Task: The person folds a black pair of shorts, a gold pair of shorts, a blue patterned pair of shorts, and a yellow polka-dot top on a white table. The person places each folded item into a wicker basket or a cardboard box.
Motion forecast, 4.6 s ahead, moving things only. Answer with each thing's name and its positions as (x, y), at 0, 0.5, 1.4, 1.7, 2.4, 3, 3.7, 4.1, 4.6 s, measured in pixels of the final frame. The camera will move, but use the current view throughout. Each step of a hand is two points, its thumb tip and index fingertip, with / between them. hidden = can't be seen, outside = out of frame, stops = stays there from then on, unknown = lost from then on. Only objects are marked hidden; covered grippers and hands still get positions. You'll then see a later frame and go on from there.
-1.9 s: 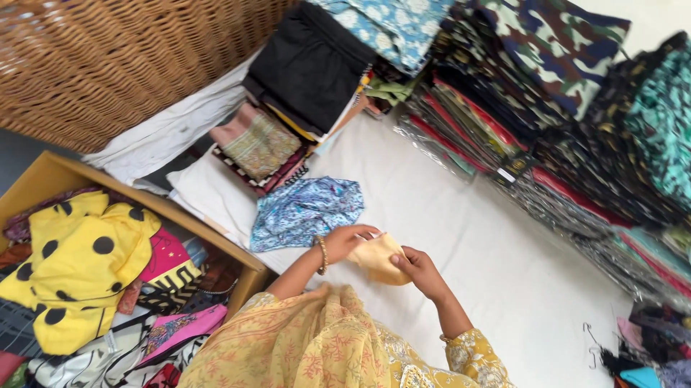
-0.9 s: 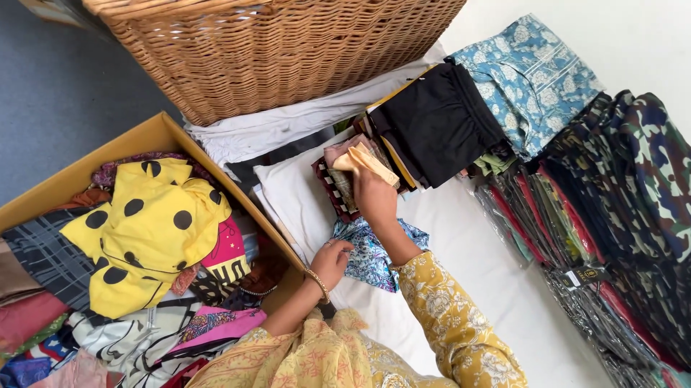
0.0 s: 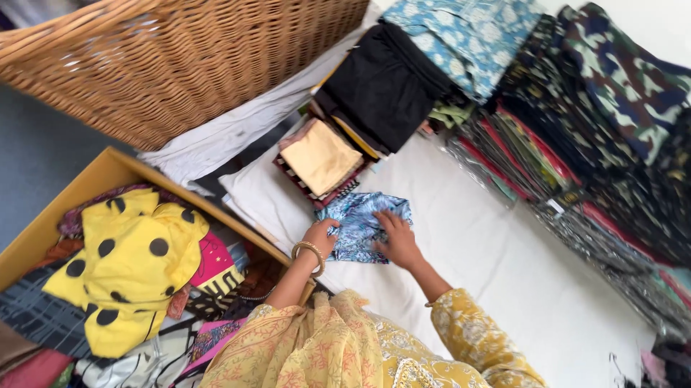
blue patterned cloth: (362, 226) (438, 266) (471, 298) (486, 294) (441, 273) (485, 293) (464, 278) (471, 278) (475, 275)
left hand: (335, 237)/(336, 224) (391, 255)/(402, 230) (396, 219)/(404, 211) (397, 198)/(396, 188) (346, 215)/(334, 210) (394, 200)/(385, 189) (366, 223)/(359, 218) (378, 227)/(368, 213) (366, 232)/(363, 209)
right hand: (374, 239)/(373, 214) (492, 292)/(484, 285) (497, 356)/(498, 345) (556, 354)/(566, 339) (484, 345)/(486, 349) (573, 356)/(576, 350) (501, 355)/(516, 345) (564, 319)/(565, 317) (524, 336)/(524, 311)

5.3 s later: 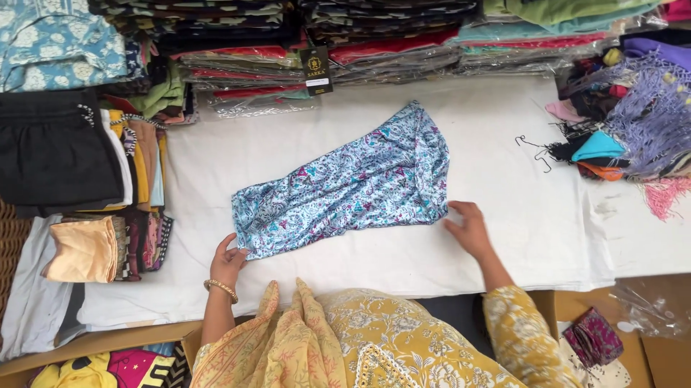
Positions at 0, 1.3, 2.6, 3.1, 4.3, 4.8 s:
blue patterned cloth: (351, 189) (356, 134) (340, 206) (333, 211) (275, 245) (274, 227)
left hand: (246, 250)/(236, 234) (219, 188)/(225, 176) (341, 258)/(347, 222) (236, 229)/(241, 220) (95, 248)/(101, 242) (346, 211)/(343, 185)
right hand: (445, 222)/(450, 205) (505, 178)/(511, 162) (372, 242)/(366, 237) (401, 268)/(395, 258) (406, 265)/(401, 267) (359, 212)/(361, 202)

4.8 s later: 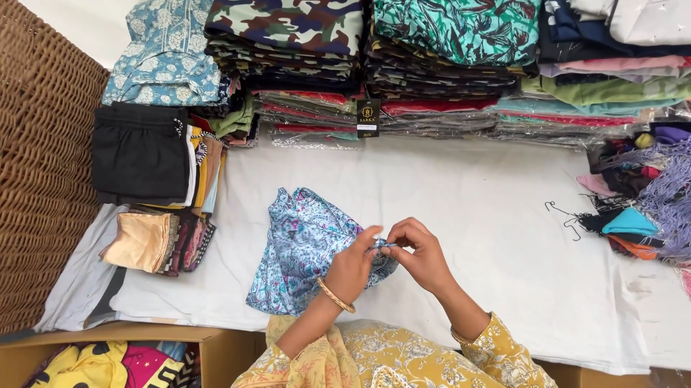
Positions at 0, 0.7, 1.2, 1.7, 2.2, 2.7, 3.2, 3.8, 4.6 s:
blue patterned cloth: (308, 253) (386, 236) (338, 213) (218, 149) (314, 206) (358, 245) (377, 242) (387, 245) (386, 217)
left hand: (373, 249)/(374, 225) (309, 245)/(323, 234) (247, 182)/(240, 171) (175, 334)/(173, 333) (378, 293)/(380, 287) (444, 316)/(448, 311) (313, 237)/(310, 223) (296, 251)/(286, 246) (295, 175)/(287, 162)
right hand: (384, 251)/(387, 243) (524, 225)/(530, 218) (456, 166)/(459, 158) (385, 91)/(392, 80) (447, 177)/(448, 171) (483, 195)/(480, 195) (484, 241)/(492, 235) (492, 311)/(501, 312) (495, 182)/(506, 180)

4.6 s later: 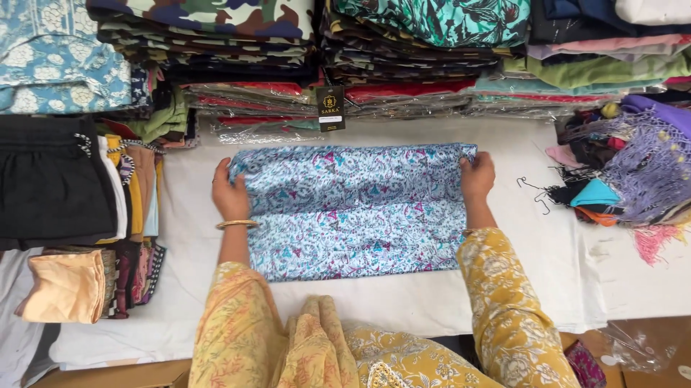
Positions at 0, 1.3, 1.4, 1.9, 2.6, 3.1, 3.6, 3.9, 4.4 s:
blue patterned cloth: (354, 211) (359, 231) (359, 238) (360, 214) (359, 206) (360, 208) (358, 216) (360, 230) (358, 224)
left hand: (243, 175)/(230, 160) (254, 290)/(242, 280) (252, 298)/(235, 282) (244, 202)/(246, 198) (260, 192)/(245, 166) (254, 192)/(262, 188) (244, 243)/(255, 240) (254, 262)/(263, 255) (333, 240)/(329, 214)
right hand: (462, 160)/(473, 157) (471, 279)/(480, 270) (474, 284)/(483, 272) (478, 198)/(467, 196) (455, 182)/(460, 165) (451, 195)/(454, 182) (469, 231)/(463, 223) (475, 249)/(462, 242) (369, 233)/(373, 209)

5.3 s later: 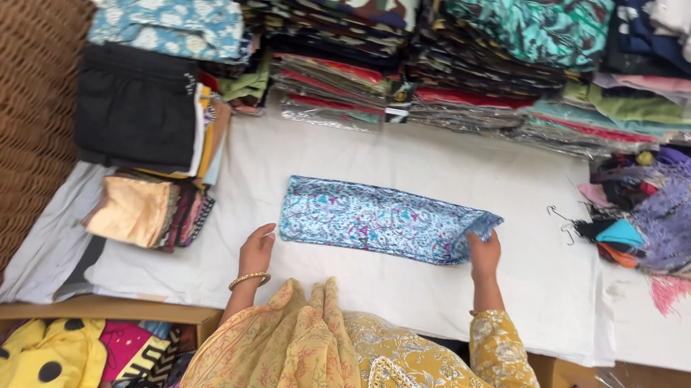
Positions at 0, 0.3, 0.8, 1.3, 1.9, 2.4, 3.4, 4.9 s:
blue patterned cloth: (387, 220) (348, 209) (346, 205) (349, 211) (353, 211) (326, 208) (386, 223) (140, 213)
yellow polka-dot top: (52, 356) (52, 356) (52, 356) (52, 356) (52, 356) (52, 356) (52, 356) (52, 382)
left hand: (272, 236)/(273, 226) (266, 242)/(268, 231) (272, 240)/(274, 230) (313, 239)/(313, 224) (316, 242)/(313, 222) (304, 237)/(298, 213) (318, 263)/(318, 248) outside
right hand: (468, 233)/(474, 229) (345, 210)/(355, 197) (308, 213)/(317, 202) (358, 222)/(361, 207) (385, 213)/(392, 209) (346, 206)/(348, 201) (403, 224)/(407, 222) (141, 193)/(141, 186)

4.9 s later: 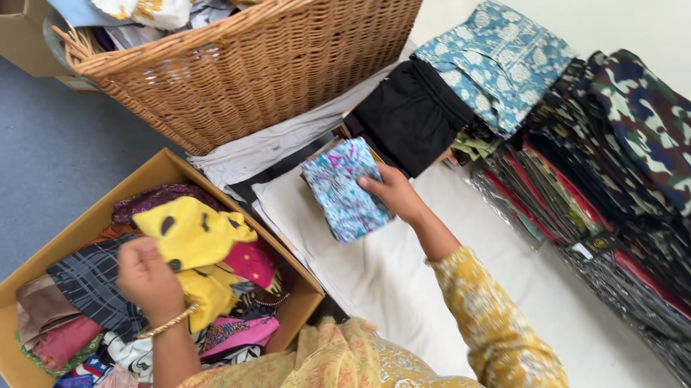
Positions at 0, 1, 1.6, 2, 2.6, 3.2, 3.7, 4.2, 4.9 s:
blue patterned cloth: (347, 190) (363, 135) (346, 163) (348, 176) (347, 168) stops
yellow polka-dot top: (199, 250) (248, 264) (248, 259) (251, 262) (419, 297) (477, 315) (538, 353) (480, 319) (499, 325)
left hand: (148, 239)/(156, 244) (312, 235)/(312, 233) (316, 234)/(316, 232) (317, 236)/(315, 234) (416, 297)/(427, 267) (420, 293)/(417, 265) (576, 367)/(592, 327) (457, 229)/(443, 202) (498, 317)/(496, 322)
right hand: (362, 179)/(359, 173) (350, 163)/(342, 148) (316, 184)/(328, 169) (326, 186)/(331, 160) (449, 310)/(445, 283) (488, 381)/(514, 373) outside outside (576, 387)/(582, 364)

